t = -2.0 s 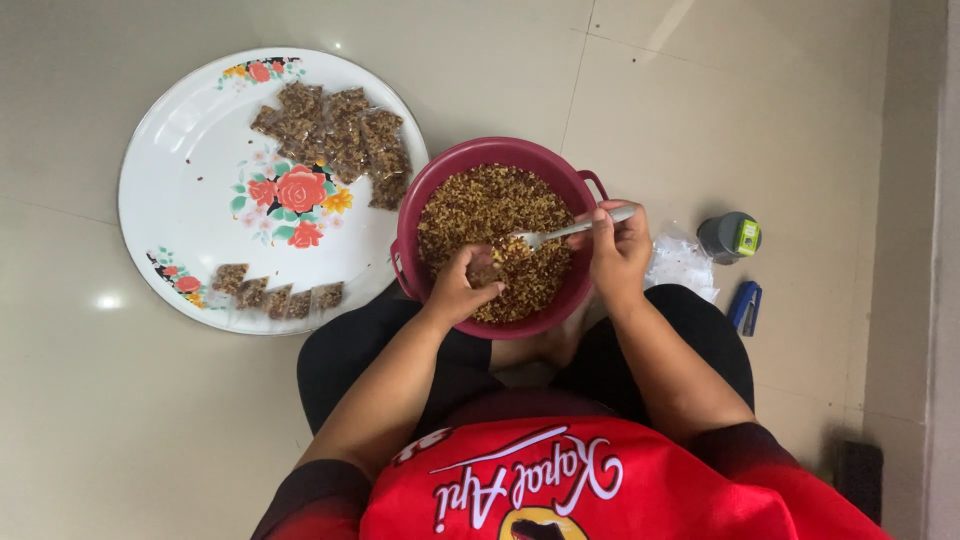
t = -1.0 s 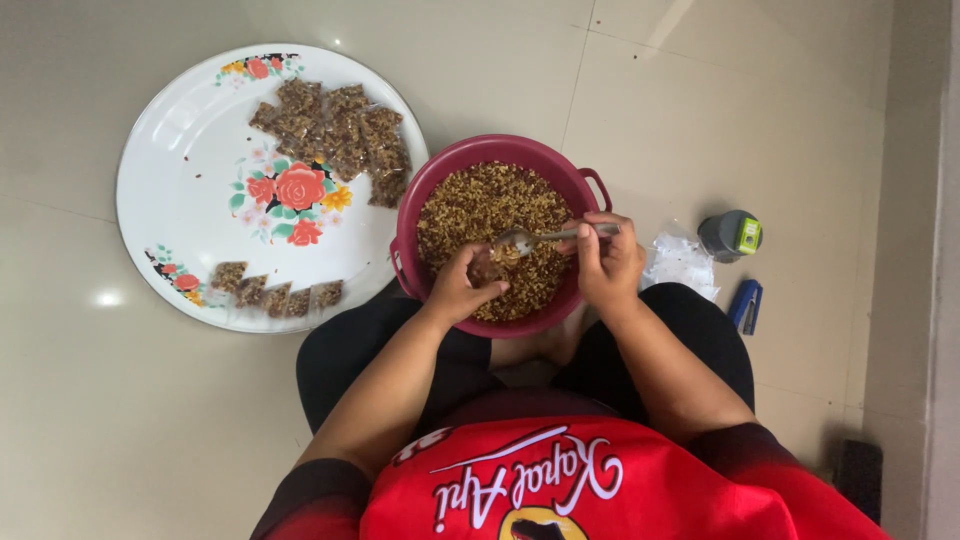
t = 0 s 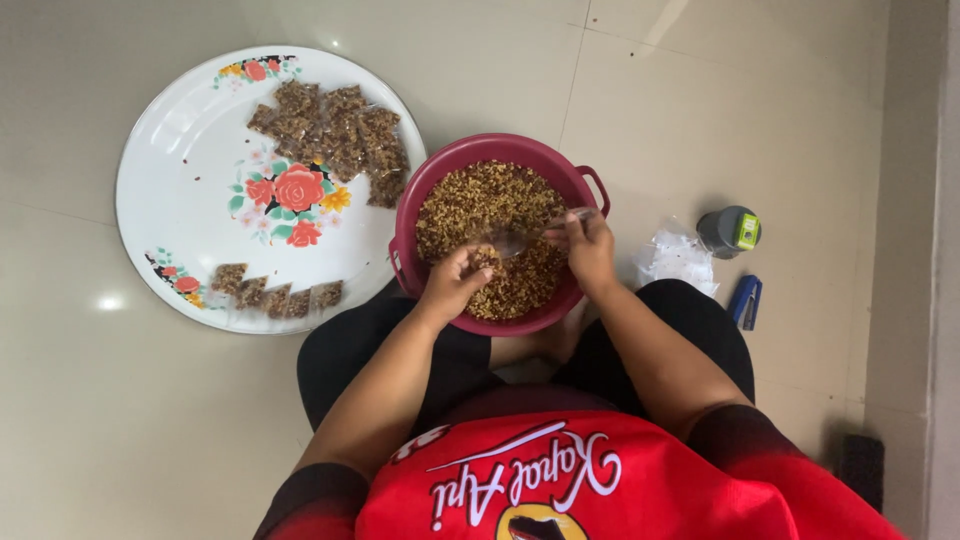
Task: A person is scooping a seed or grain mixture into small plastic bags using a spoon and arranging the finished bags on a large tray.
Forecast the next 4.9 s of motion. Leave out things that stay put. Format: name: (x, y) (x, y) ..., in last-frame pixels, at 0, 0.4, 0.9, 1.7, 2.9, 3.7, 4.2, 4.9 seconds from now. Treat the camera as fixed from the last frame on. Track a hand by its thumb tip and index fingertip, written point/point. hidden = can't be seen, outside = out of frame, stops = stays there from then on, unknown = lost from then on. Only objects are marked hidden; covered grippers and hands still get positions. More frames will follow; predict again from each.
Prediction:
metal spoon: (540, 233) (540, 241) (582, 211) (557, 229) (537, 239) stops
small clear plastic bag: (486, 260) (483, 256) (496, 257) (492, 262) (496, 269) (497, 281) stops
left hand: (492, 272)/(488, 248) (489, 269)/(486, 247) (497, 275)/(495, 257) (496, 275)/(492, 253) (500, 279)/(495, 271) (497, 269)/(496, 263) (493, 263)/(494, 263) (508, 283)/(505, 274)
right hand: (573, 215)/(568, 216) (569, 220)/(564, 221) (632, 197)/(630, 192) (607, 227)/(601, 218) (497, 273)/(500, 271) (502, 274)/(503, 264) (502, 270)/(503, 268) (502, 264)/(501, 254)

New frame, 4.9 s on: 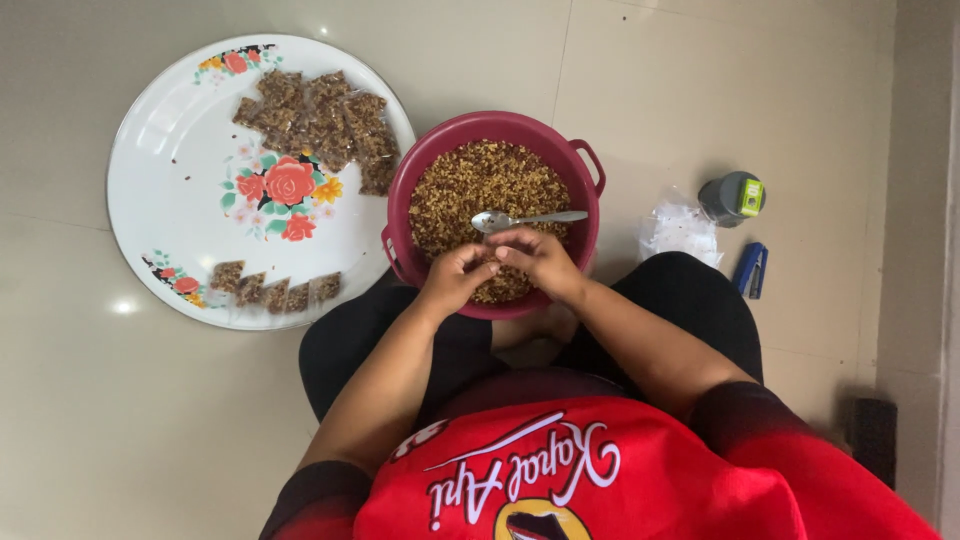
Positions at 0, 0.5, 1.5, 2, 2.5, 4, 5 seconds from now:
left hand: (502, 268)/(499, 258) (508, 277)/(504, 255) (508, 273)/(510, 262) (510, 280)/(510, 274) (502, 273)/(503, 270) (520, 283)/(522, 270) (510, 274)/(513, 268)
right hand: (494, 249)/(493, 239) (501, 231)/(490, 238) (502, 238)/(491, 235) (495, 237)/(486, 242) (501, 228)/(492, 241) (498, 240)/(489, 253) (504, 237)/(491, 242)

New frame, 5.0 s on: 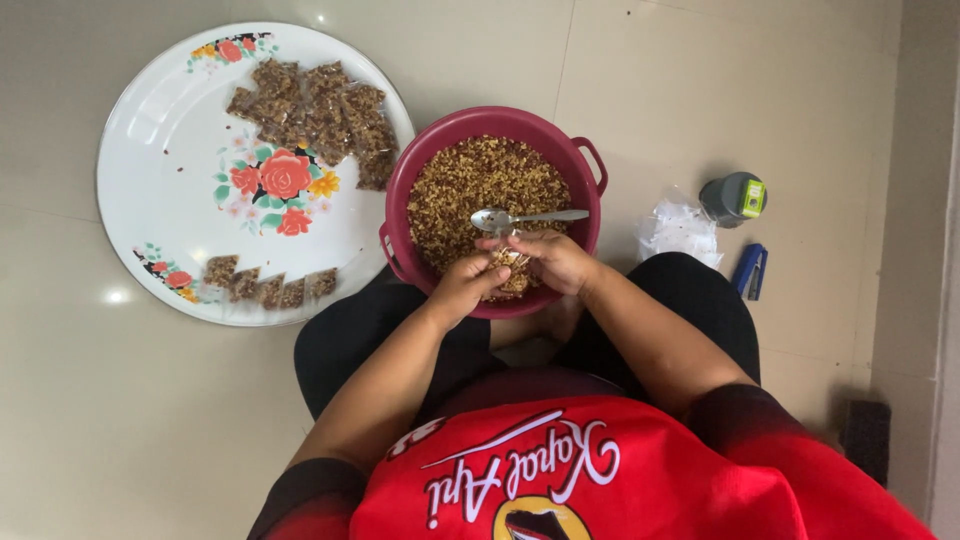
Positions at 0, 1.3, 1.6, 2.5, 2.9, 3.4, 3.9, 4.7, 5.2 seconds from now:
small clear plastic bag: (509, 266) (506, 267) (494, 268) (341, 257) (335, 274) (334, 270) hidden hidden (334, 269)
small clear plastic bag: hidden hidden hidden hidden hidden hidden hidden (670, 177) (521, 233)
left hand: (509, 270)/(512, 265) (515, 272)/(508, 270) (508, 263)/(508, 245) (324, 261)/(322, 233) (333, 277)/(324, 265) (332, 272)/(331, 265) (358, 267)/(354, 259) (378, 238)/(379, 230) (508, 248)/(504, 238)
right hand: (504, 233)/(490, 238) (506, 247)/(488, 236) (502, 247)/(490, 217) (496, 269)/(486, 253) (499, 264)/(492, 251) (565, 200)/(563, 185) (673, 218)/(693, 211) (691, 171)/(698, 170) (542, 223)/(548, 225)

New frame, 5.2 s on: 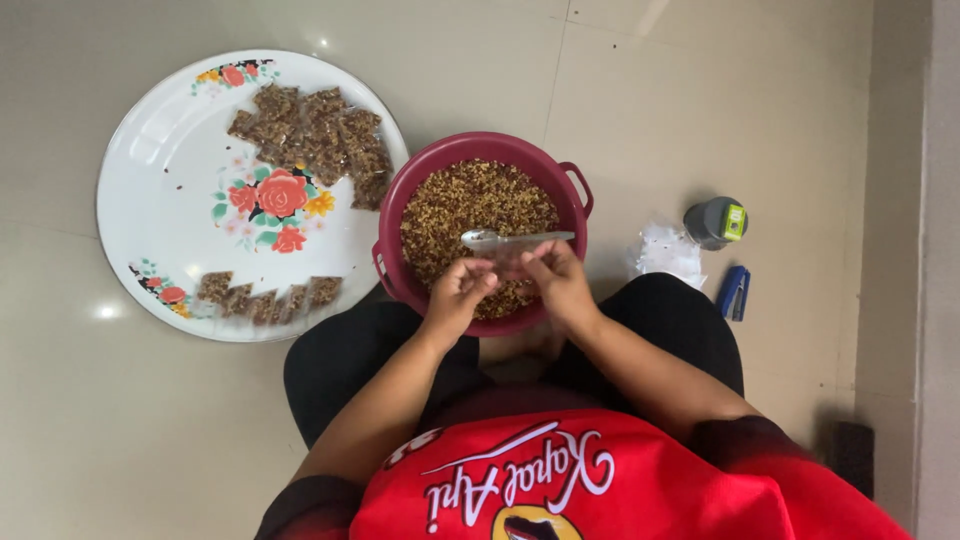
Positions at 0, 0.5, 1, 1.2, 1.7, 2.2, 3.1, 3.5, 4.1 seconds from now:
small clear plastic bag: (507, 260) (494, 288) (492, 291) (472, 282) (475, 285) (480, 299) (485, 302) (476, 288) (449, 267)
left hand: (494, 274)/(491, 264) (472, 272)/(469, 265) (478, 276)/(476, 267) (481, 275)/(478, 272) (483, 277)/(487, 280) (478, 272)/(483, 287) (508, 323)/(508, 282) (497, 301)/(490, 271) (473, 277)/(457, 248)
right hand: (527, 251)/(533, 253) (505, 273)/(493, 289) (515, 270)/(494, 290) (511, 265)/(492, 274) (486, 288)/(491, 277) (491, 288)/(497, 287) (489, 310)/(494, 305) (505, 266)/(514, 266) (546, 218)/(553, 216)

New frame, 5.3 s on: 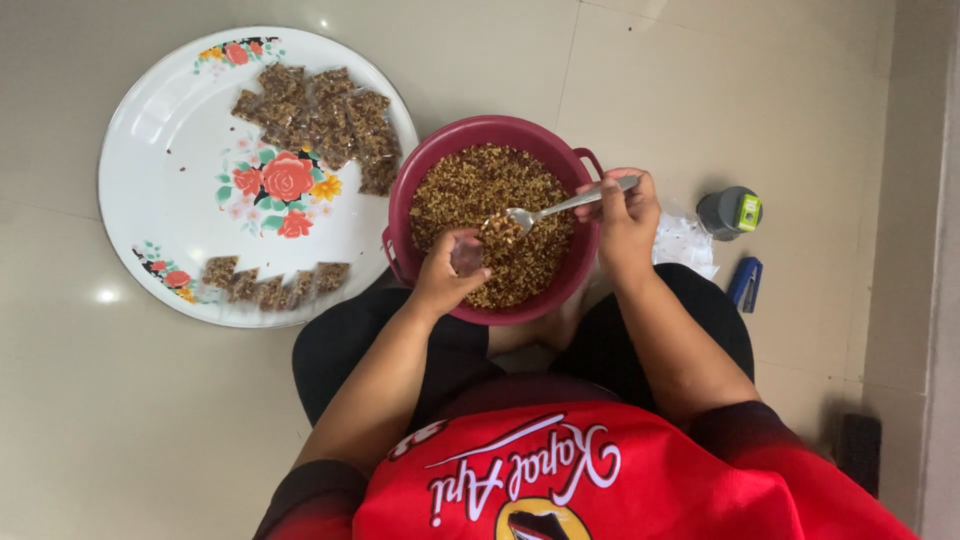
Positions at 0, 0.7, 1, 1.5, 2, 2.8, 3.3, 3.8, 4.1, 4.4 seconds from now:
metal spoon: (564, 206) (554, 217) (550, 222) (526, 241) (584, 202) (570, 203) (561, 210) (558, 212) (553, 216) (565, 199)
right hand: (609, 179)/(609, 174) (587, 200)/(589, 195) (579, 208)/(581, 200) (530, 251)/(532, 243) (622, 181)/(619, 183) (621, 177)/(618, 171) (605, 187)/(605, 180) (600, 195)/(600, 188) (592, 206)/(591, 199) (623, 195)/(620, 184)

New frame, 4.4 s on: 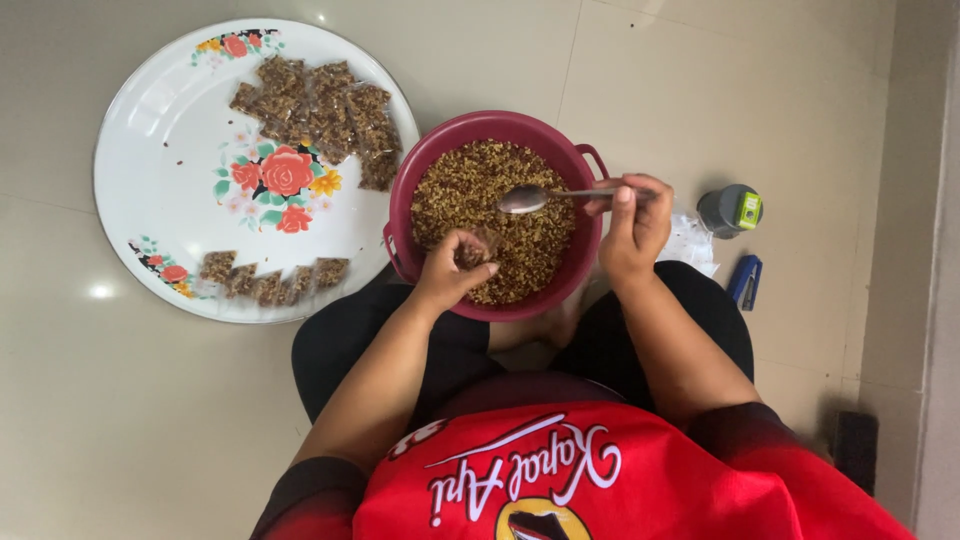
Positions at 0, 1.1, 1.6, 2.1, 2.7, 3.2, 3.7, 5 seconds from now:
metal spoon: (567, 195) (559, 207) (574, 194) (557, 203) (558, 222) (552, 233) stops
small clear plastic bag: (474, 252) (484, 242) (490, 246) (486, 246) (474, 244) (493, 255) (493, 272) (489, 272)
left hand: (497, 267)/(480, 243) (489, 260)/(484, 239) (493, 264)/(490, 240) (496, 267)/(489, 241) (485, 248)/(483, 233) (493, 260)/(488, 240) (486, 263)/(480, 268) (495, 259)/(490, 257)
right hand: (626, 191)/(623, 181) (604, 182)/(600, 180) (630, 172)/(631, 165) (610, 193)/(607, 186) (593, 218)/(593, 211) (495, 262)/(501, 241) (493, 258)/(495, 261) (491, 260)/(498, 255)

